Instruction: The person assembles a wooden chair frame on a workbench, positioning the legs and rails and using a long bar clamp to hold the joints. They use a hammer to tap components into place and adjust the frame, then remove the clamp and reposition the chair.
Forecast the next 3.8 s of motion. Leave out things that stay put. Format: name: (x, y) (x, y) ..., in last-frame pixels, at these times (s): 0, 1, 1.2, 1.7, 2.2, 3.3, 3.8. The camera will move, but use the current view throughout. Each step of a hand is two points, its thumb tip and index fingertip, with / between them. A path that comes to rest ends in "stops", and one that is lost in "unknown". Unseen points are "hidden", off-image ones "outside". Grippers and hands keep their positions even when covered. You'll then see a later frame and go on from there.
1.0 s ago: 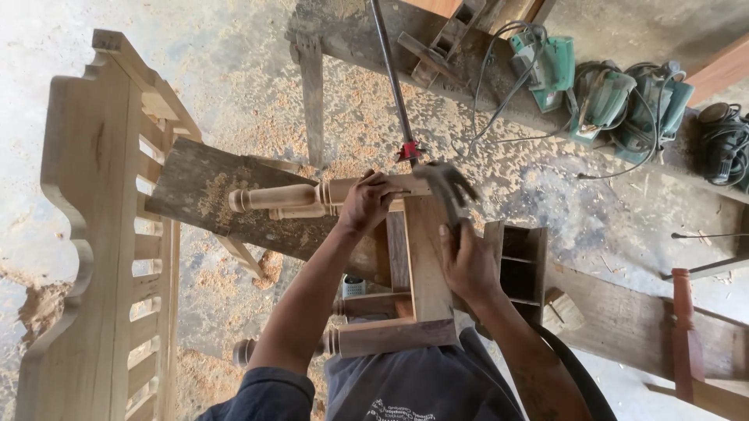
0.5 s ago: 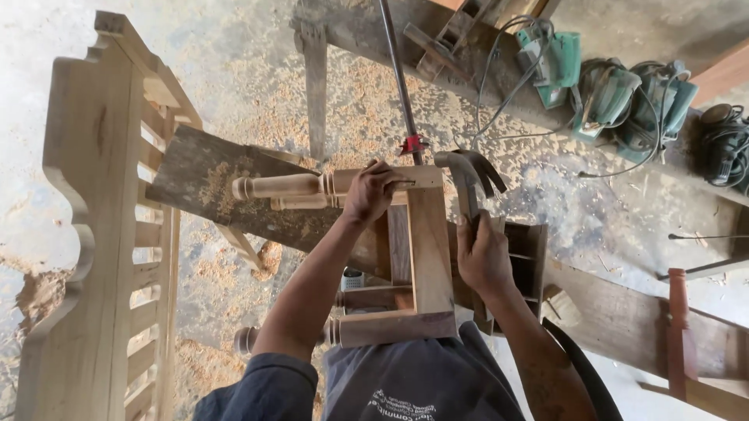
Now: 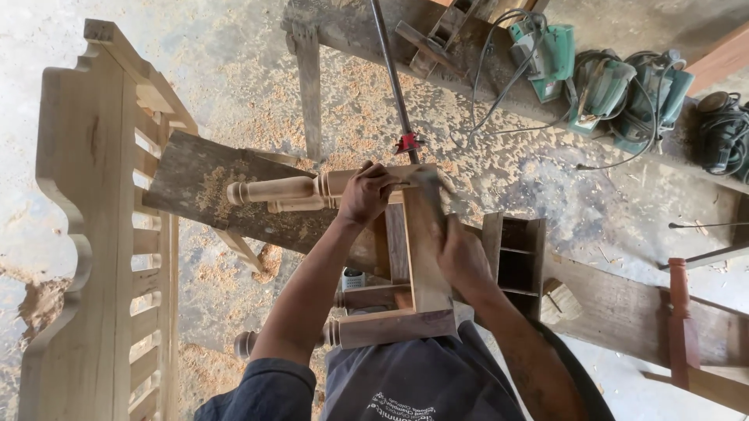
claw hammer: (434, 205) (504, 356) (500, 356) (490, 365) (466, 355) (491, 367) (504, 393)
wooden chair frame with turned legs: (424, 251) (436, 266) (437, 275) (440, 271) (439, 264) stops
left hand: (394, 184)/(397, 181) (423, 324)/(417, 316) (432, 333)/(428, 326) stops
right hand: (438, 227)/(447, 228) (499, 373)/(487, 377) (495, 375)/(486, 381) (484, 388)/(483, 398) (464, 380)/(469, 380) (481, 394)/(485, 389) (484, 415)/(491, 401)

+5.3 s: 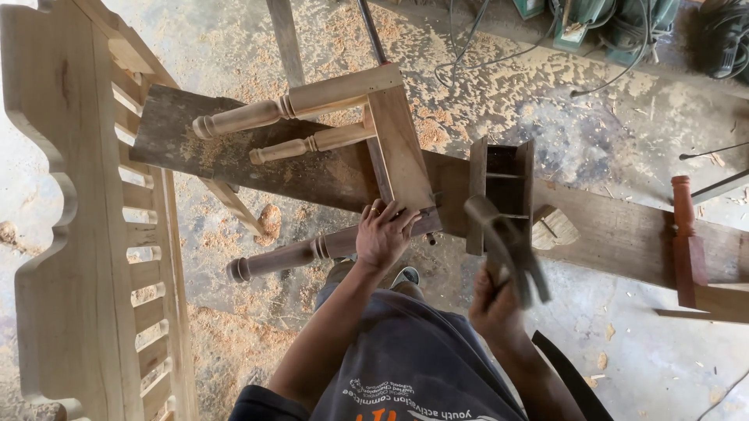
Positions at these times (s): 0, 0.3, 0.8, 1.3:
claw hammer: (499, 251) (479, 244) (530, 241) (606, 286)
wooden chair frame with turned legs: (399, 150) (396, 149) (414, 140) (427, 134)
small nail: hidden hidden (504, 255) (560, 298)
left hand: (417, 217)/(412, 212) (416, 215)/(411, 212) (497, 274)/(504, 257) (453, 136)/(394, 114)
right hand: (476, 270)/(478, 262) (470, 266)/(476, 272) (510, 257)/(502, 259) (586, 294)/(576, 295)

